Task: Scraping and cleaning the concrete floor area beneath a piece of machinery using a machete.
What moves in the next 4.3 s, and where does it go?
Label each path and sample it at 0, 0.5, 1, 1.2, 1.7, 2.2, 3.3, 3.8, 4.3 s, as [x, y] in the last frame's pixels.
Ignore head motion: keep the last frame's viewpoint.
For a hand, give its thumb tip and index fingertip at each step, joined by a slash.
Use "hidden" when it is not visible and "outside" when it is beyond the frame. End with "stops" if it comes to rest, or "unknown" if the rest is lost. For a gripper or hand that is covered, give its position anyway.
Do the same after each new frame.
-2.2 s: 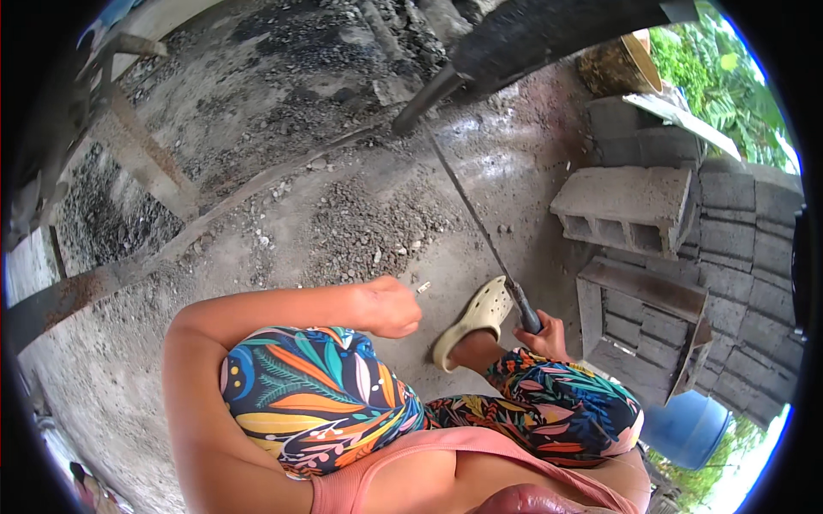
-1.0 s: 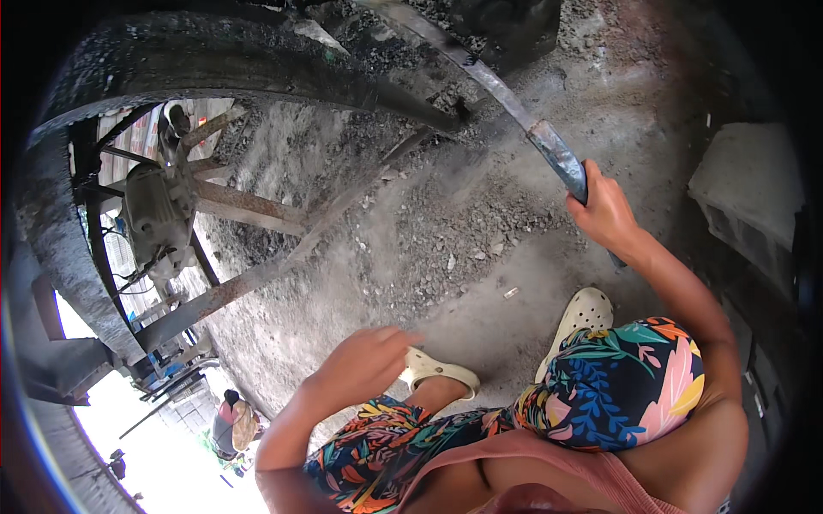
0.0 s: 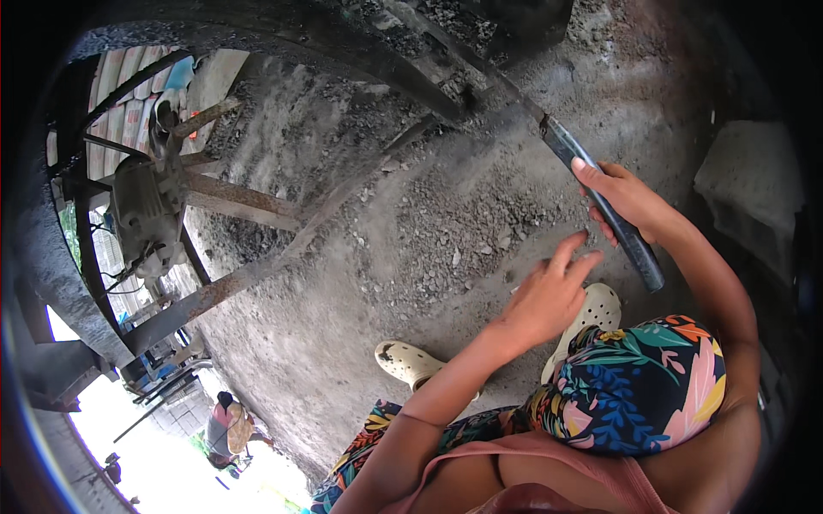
machete with dark handle: [539, 116] [530, 121] [534, 107] [522, 123] [563, 182] [563, 216] [577, 216] [575, 230] [570, 207]
left hand: [573, 286]/[592, 257] [598, 308]/[626, 287] [585, 294]/[611, 273] [586, 284]/[608, 273] [613, 306]/[630, 300] [616, 331]/[626, 329] [626, 314]/[639, 324] [621, 318]/[631, 325] [611, 269]/[616, 240]
right hand: [576, 157]/[587, 192] [577, 162]/[583, 204] [562, 167]/[567, 196] [553, 165]/[561, 199] [588, 231]/[596, 241] [596, 264]/[599, 267] [623, 246]/[608, 292] [617, 266]/[609, 316] [610, 277]/[610, 290]

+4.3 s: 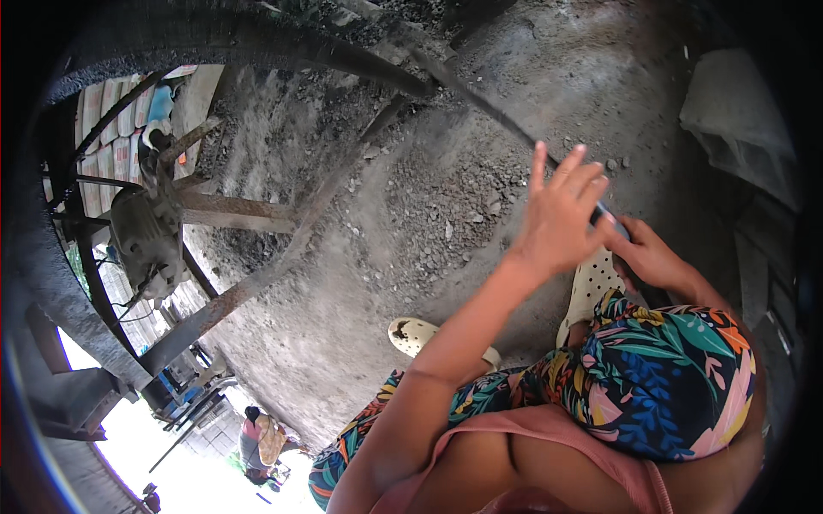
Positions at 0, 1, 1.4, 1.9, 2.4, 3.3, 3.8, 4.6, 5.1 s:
machete with dark handle: [550, 161] [622, 164] [623, 180] [623, 176] [582, 144] [621, 161] [701, 54] [726, 124] [721, 78]
left hand: [603, 214]/[602, 184] [594, 82]/[588, 126] [573, 61]/[574, 132] [568, 67]/[612, 138] [532, 51]/[584, 112] [553, 84]/[567, 131] outside [664, 50]/[616, 67] [673, 14]/[598, 35]

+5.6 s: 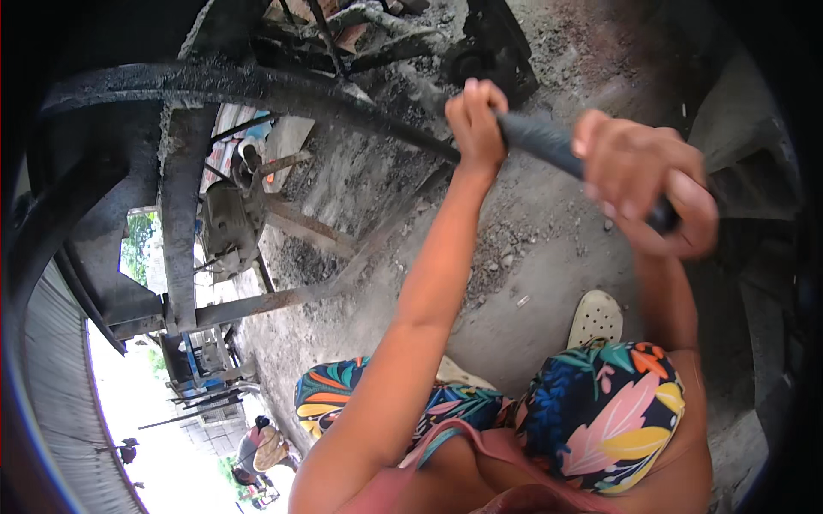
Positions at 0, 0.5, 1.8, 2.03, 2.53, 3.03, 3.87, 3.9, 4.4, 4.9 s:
machete with dark handle: [504, 123] [487, 155] [460, 152] [451, 150] [434, 154] [425, 152] [436, 134] [439, 133] [463, 150] [457, 158]
left hand: [469, 80]/[492, 118] [482, 135]/[490, 157] [537, 191]/[516, 203] [535, 192]/[507, 208] [515, 188]/[491, 204] [495, 175]/[480, 199] [505, 157]/[489, 183] [495, 150]/[482, 176] [523, 183]/[505, 204] [524, 190]/[503, 212]
right hand: [698, 214]/[642, 230] [690, 238]/[635, 254] [541, 258]/[544, 246] [517, 263]/[522, 246] [508, 265]/[515, 247] [507, 262]/[517, 246] [498, 248]/[511, 234] [496, 244]/[510, 230] [502, 271]/[513, 257] [499, 269]/[509, 250]

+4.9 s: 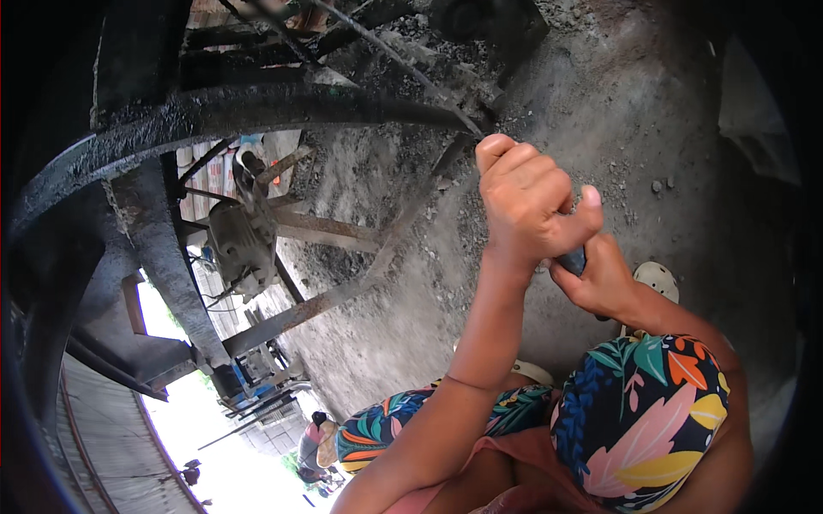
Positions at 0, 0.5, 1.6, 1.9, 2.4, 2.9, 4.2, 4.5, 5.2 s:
machete with dark handle: [480, 134] [503, 115] [501, 131] [560, 114] [580, 91] [663, 129] [518, 15] [523, 16] [568, 51]
left hand: [575, 174]/[550, 202] [585, 158]/[562, 184] [564, 169]/[549, 185] [607, 187]/[604, 175] [650, 195]/[646, 163] [747, 229]/[723, 210] [756, 110]/[719, 105] [728, 104]/[708, 115] [682, 117]/[680, 100]
right hand: [548, 262]/[555, 235] [550, 260]/[562, 241] [572, 256]/[583, 238] [575, 230]/[591, 203] [650, 226]/[652, 183] [728, 341]/[744, 243] unknown

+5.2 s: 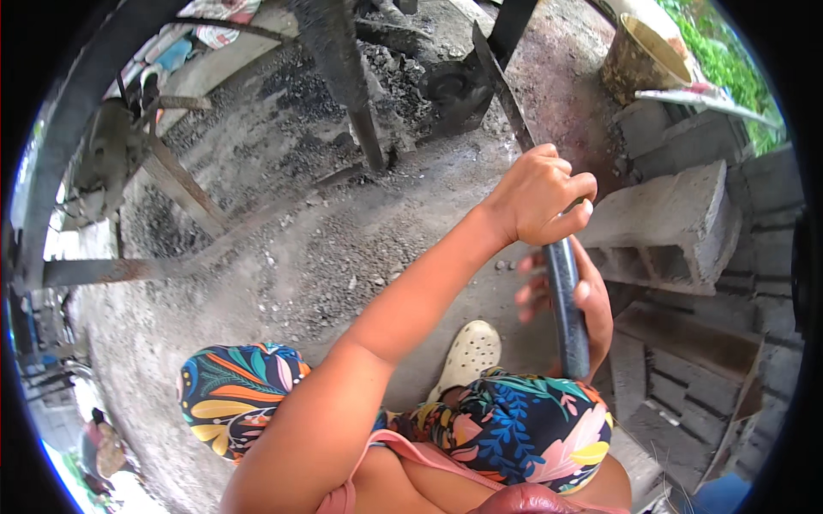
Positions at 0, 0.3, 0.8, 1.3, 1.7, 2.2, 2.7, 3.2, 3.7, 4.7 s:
machete with dark handle: [530, 146] [509, 177] [477, 176] [467, 181] [443, 203] [475, 259] [477, 287] [472, 262] [424, 266] [461, 247]
left hand: [574, 208]/[576, 201] [549, 239]/[542, 227] [330, 91]/[428, 64] [287, 141]/[348, 104] [206, 194]/[244, 161] [225, 170]/[257, 158] [279, 147]/[316, 142] [513, 301]/[513, 282] [492, 284]/[490, 267] [504, 285]/[504, 268]
right hand: [580, 279]/[550, 227] [499, 293]/[499, 266] [487, 296]/[465, 258] [464, 285]/[456, 256] [446, 277]/[454, 258] [481, 326]/[491, 313] [483, 329]/[485, 337] [480, 311]/[475, 325] [453, 317]/[453, 333] [473, 298]/[467, 310]

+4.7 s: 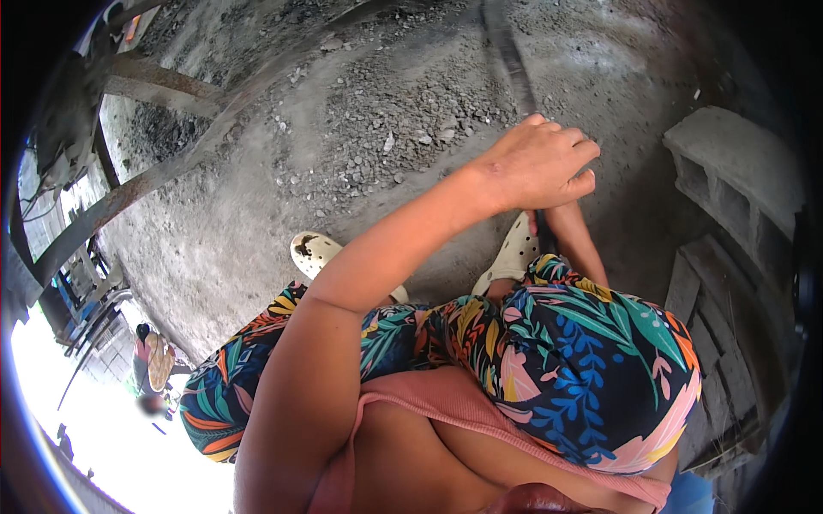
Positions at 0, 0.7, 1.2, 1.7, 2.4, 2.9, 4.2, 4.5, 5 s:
machete with dark handle: [527, 108] [573, 181] [545, 171] [499, 136] [354, 21] [391, 101] [161, 222] [154, 218] [170, 184]
left hand: [586, 178]/[586, 153] [334, 124]/[345, 107] [222, 153]/[228, 139] [246, 202]/[254, 189] [317, 137]/[323, 129] [327, 83]/[334, 71] [183, 148]/[203, 149] [180, 150]/[179, 153] [186, 138]/[203, 137]
right hand: [537, 177]/[529, 190] [572, 223]/[572, 241] [548, 219]/[557, 233] [536, 189]/[561, 186] [382, 38]/[404, 10] [385, 108]/[390, 78] [183, 445]/[192, 425] [152, 333]/[147, 315] [117, 201]/[145, 210]

